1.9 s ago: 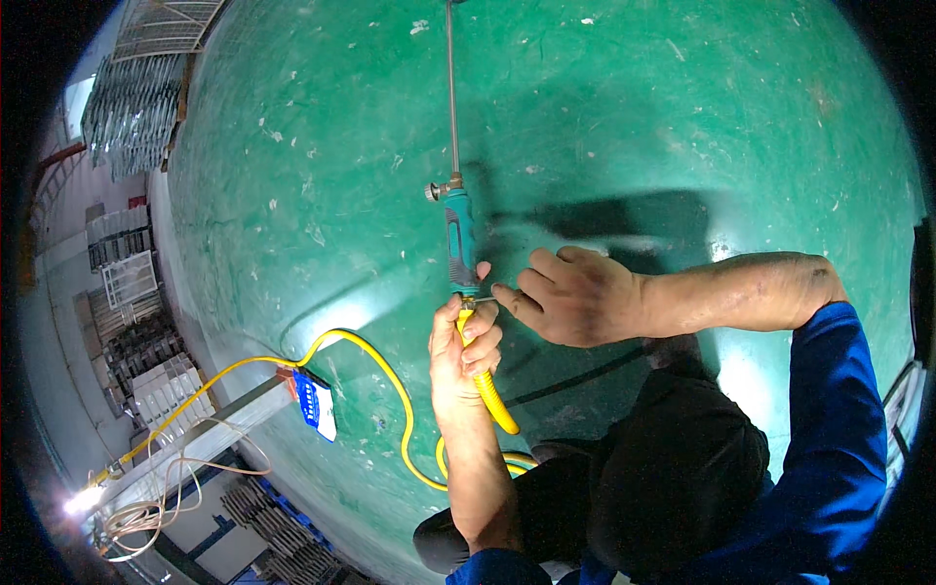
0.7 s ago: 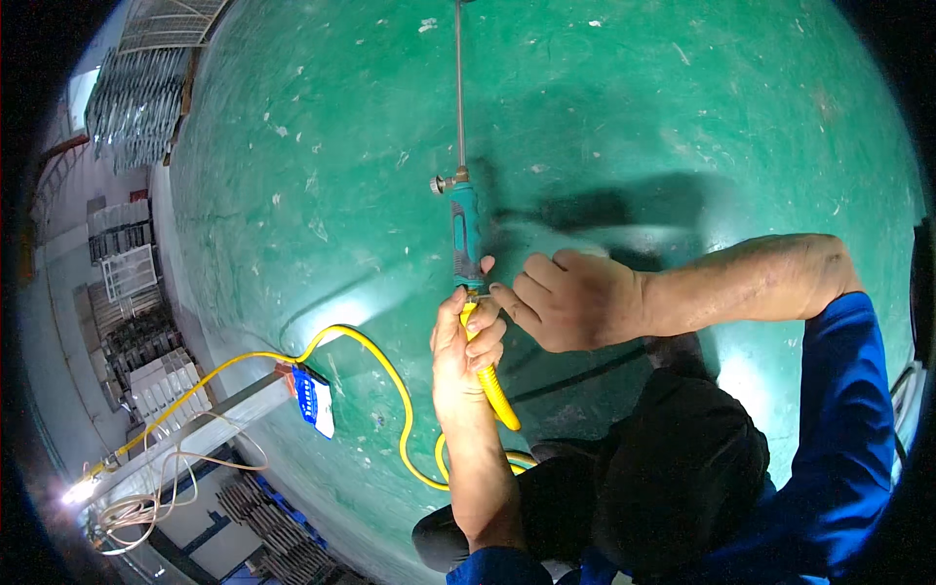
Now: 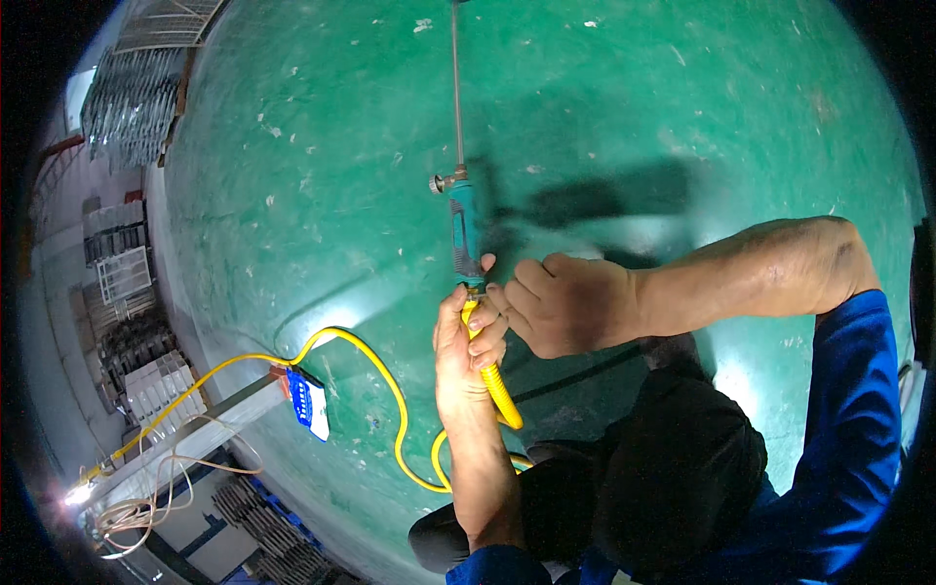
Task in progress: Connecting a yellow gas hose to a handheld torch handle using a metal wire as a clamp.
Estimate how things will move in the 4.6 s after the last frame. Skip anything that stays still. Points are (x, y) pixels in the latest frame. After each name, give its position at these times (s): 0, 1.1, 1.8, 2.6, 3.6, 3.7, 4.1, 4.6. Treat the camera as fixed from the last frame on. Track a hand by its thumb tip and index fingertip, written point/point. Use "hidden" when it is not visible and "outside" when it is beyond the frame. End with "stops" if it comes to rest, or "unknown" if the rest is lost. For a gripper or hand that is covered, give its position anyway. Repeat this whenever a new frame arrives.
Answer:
gas torch with teal handle: (462, 209) (473, 207) (485, 211) (490, 208) (487, 212) (484, 214) (467, 213) (475, 217)
yellow gas hose: (497, 390) (517, 376) (526, 368) (534, 365) (539, 364) (536, 364) (517, 364) (519, 371)
small thin screwdriver: (486, 297) hidden (521, 283) hidden hidden (526, 289) (514, 279) (564, 223)
left hand: (452, 286)/(484, 262) (479, 280)/(499, 263) (494, 276)/(513, 280) (503, 275)/(509, 268) (502, 282)/(513, 274) (500, 282)/(512, 276) (469, 278)/(496, 260) (479, 285)/(511, 270)
right hand: (532, 322)/(507, 292) (537, 304)/(535, 291) (533, 286)/(535, 284) (549, 283)/(561, 285) (532, 288)/(547, 287) (524, 294)/(543, 299) (506, 278)/(528, 290) (570, 235)/(589, 246)

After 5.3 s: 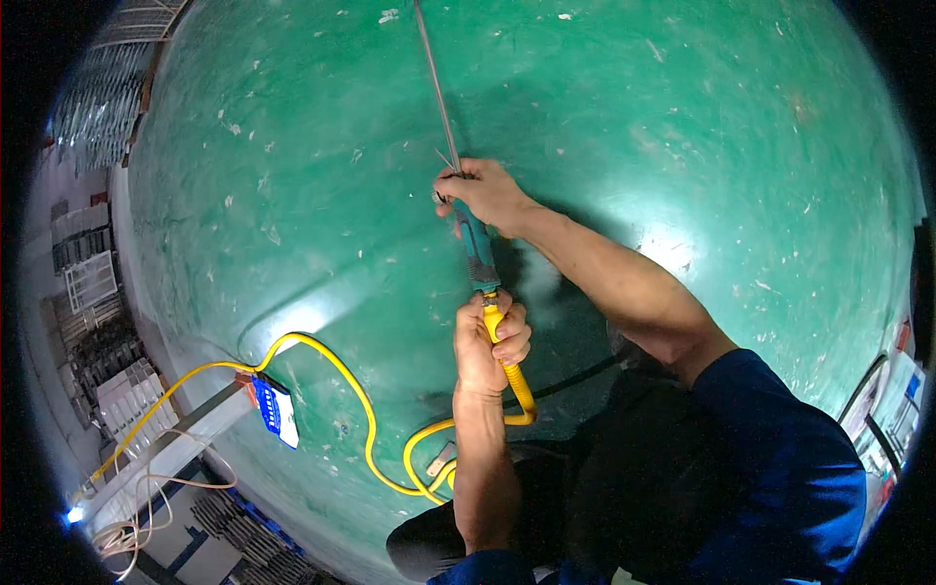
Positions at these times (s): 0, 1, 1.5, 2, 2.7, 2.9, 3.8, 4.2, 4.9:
gas torch with teal handle: (471, 227) (473, 224) (432, 210) (355, 234) (330, 264) (328, 271) (346, 304) (311, 332) (246, 382)
yellow gas hose: (518, 382) (527, 389) (506, 395) (389, 391) (360, 424) (359, 428) (439, 467) (427, 495) (400, 519)
small thin screwdriver: (446, 161) (442, 149) (382, 128) (308, 162) (260, 173) (258, 181) (281, 245) (356, 270) (343, 464)
metal hose clamp: (490, 301) (501, 320) (474, 318) (382, 362) (354, 399) (354, 403) (397, 405) (367, 431) (330, 469)
left hand: (475, 294)/(498, 312) (456, 293)/(519, 303) (432, 315)/(505, 298) (404, 386)/(377, 364) (368, 417)/(333, 398) (366, 421)/(332, 401) (330, 366)/(393, 345) (316, 386)/(355, 388) (274, 427)/(301, 437)
right hand: (437, 188)/(438, 190) (441, 178)/(431, 181) (390, 162)/(370, 166) (357, 158)/(325, 201) (311, 194)/(310, 214) (303, 200)/(312, 218) (274, 236)/(316, 260) (355, 274)/(365, 287) (400, 466)/(349, 459)

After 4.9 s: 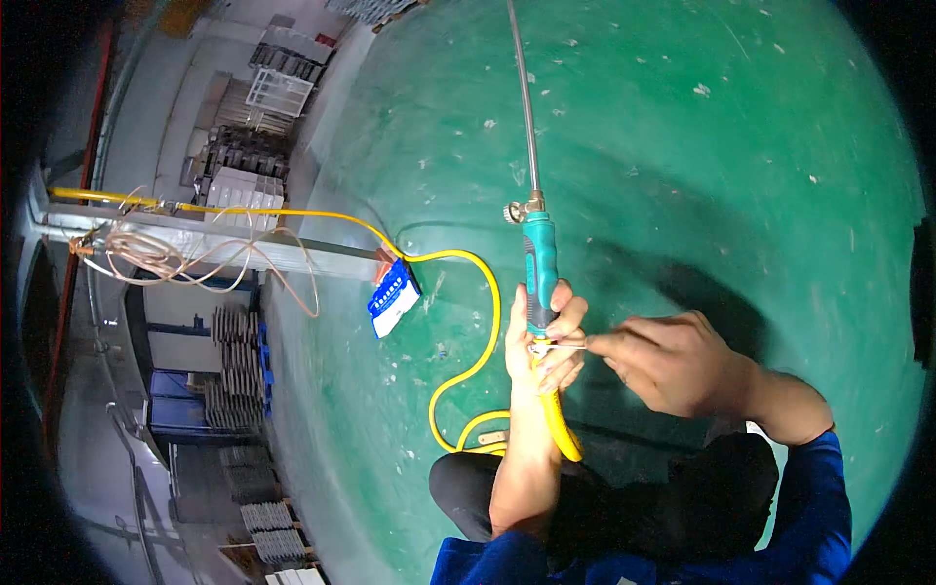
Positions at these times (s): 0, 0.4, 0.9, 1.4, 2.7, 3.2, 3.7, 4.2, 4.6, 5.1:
gas torch with teal handle: (540, 241) (529, 241) (522, 244) (347, 269) (267, 372) (284, 357) (295, 347) (301, 342) (297, 345) (287, 361)
yellow gas hose: (556, 421) (554, 434) (547, 443) (472, 485) (389, 504) (403, 493) (412, 491) (417, 488) (412, 490) (397, 496)
small thin screwdriver: (581, 344) (572, 358) (560, 382) (421, 432) (339, 463) (287, 425) (296, 421) (301, 419) (298, 414) (327, 456)
metal hose clamp: (540, 347) (534, 351) (533, 360) (416, 397) (331, 445) (335, 450) (344, 445) (349, 440) (346, 442) (345, 434)
left hand: (517, 287)/(550, 307) (508, 290)/(544, 313) (500, 293)/(543, 317) (366, 327)/(394, 352) (288, 403)/(305, 416) (309, 400)/(326, 399) (318, 393)/(336, 393) (323, 392)/(348, 383) (318, 390)/(343, 393) (305, 391)/(321, 403)
right hand: (621, 371)/(596, 342) (620, 393)/(600, 373) (612, 417)/(621, 405) (487, 466)/(485, 445) (399, 459)/(347, 465) (318, 447)/(285, 421) (325, 447)/(297, 416) (327, 444)/(303, 413) (321, 443)/(300, 415) (359, 456)/(341, 445)

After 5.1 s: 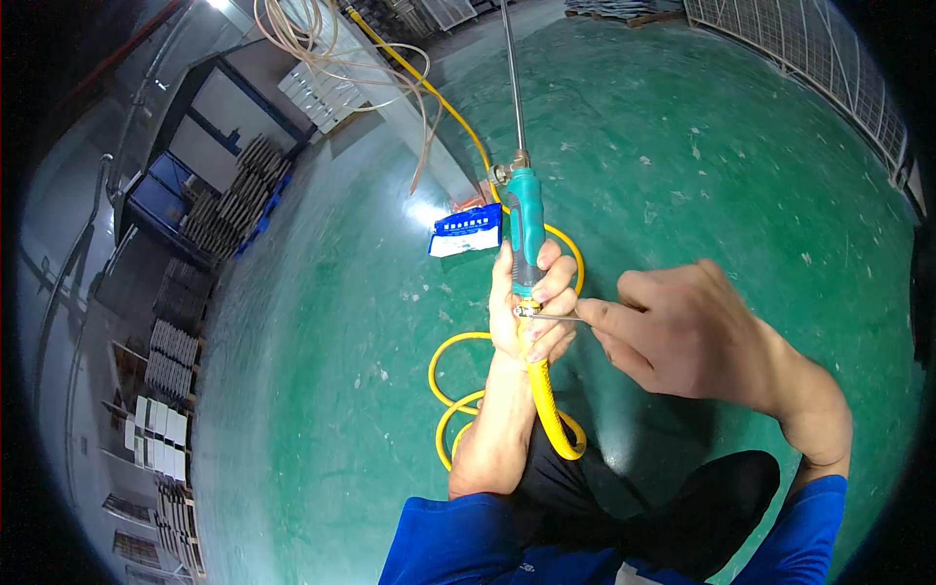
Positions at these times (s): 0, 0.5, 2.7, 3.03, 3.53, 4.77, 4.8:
gas torch with teal handle: (525, 202) (535, 199) (330, 373) (339, 372) (315, 367) (296, 350) (296, 351)
yellow gas hose: (546, 404) (550, 407) (408, 428) (401, 421) (376, 419) (357, 421) (356, 423)
small thin screwdriver: (570, 319) (570, 322) (572, 318) (568, 326) (562, 337) stops
wood-handled scraper: hidden hidden (488, 399) (488, 399) hidden (256, 351) (256, 351)
metal hose clamp: (526, 312) (536, 316) (347, 397) (359, 396) (345, 399) (328, 398) (328, 399)
left hand: (503, 243)/(537, 265) (508, 244)/(549, 269) (327, 384)/(342, 383) (338, 385)/(352, 384) (319, 388)/(336, 383) (301, 376)/(319, 376) (301, 376)/(319, 375)
right hand: (616, 335)/(600, 315) (617, 336)/(598, 316) (592, 315)/(597, 316) (581, 330)/(582, 327) (498, 415)/(488, 395) (346, 330)/(326, 327) (347, 329)/(327, 328)

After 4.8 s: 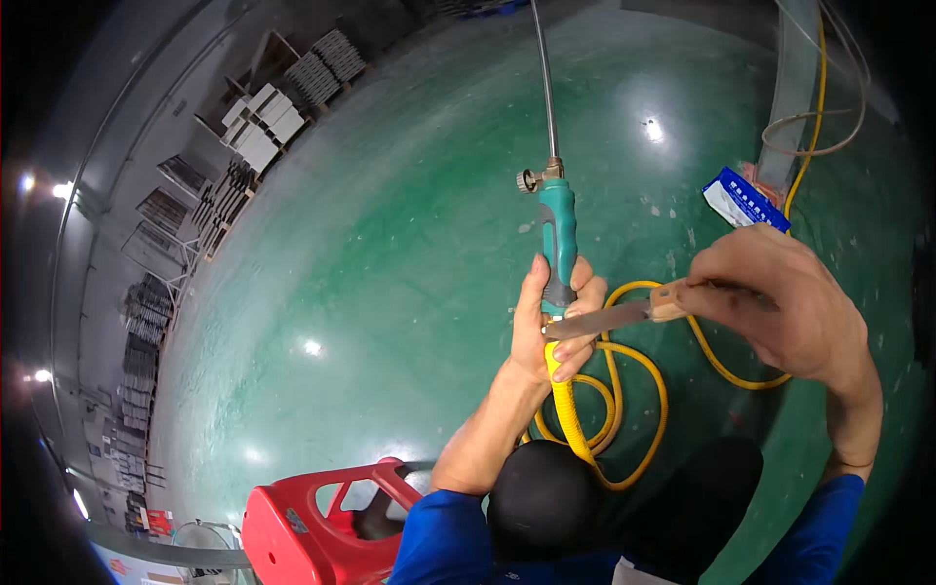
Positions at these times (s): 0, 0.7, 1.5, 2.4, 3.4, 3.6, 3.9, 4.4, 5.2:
gas torch with teal handle: (557, 212) (574, 211) (593, 216) (560, 216) (587, 220) (610, 223) (628, 220) (627, 225) (621, 226)
yellow gas hose: (567, 414) (572, 422) (583, 420) (587, 418) (604, 406) (615, 408) (628, 395) (625, 401) (622, 406)
small thin screwdriver: (737, 420) (737, 420) (737, 420) (737, 420) (737, 420) (737, 420) (736, 417) (741, 349) (695, 347)
wood-handled scraper: (643, 309) (660, 339) (658, 369) (643, 394) (683, 396) stops
metal hose clamp: (548, 332) (560, 339) (580, 340) (570, 341) (582, 331) (595, 330) (615, 323) (616, 332) (614, 337)
left hand: (529, 253)/(567, 287) (540, 252)/(582, 295) (571, 256)/(597, 302) (550, 263)/(587, 295) (561, 258)/(591, 291) (584, 259)/(610, 291) (587, 249)/(652, 250) (603, 252)/(638, 274) (592, 250)/(639, 274)
right hand: (715, 317)/(699, 289) (725, 338)/(727, 325) (718, 366)/(694, 354) (700, 407)/(690, 379) (675, 405)/(678, 406) (678, 419)/(684, 408) (737, 427)/(740, 420) (764, 371)/(750, 355) (713, 387)/(704, 356)

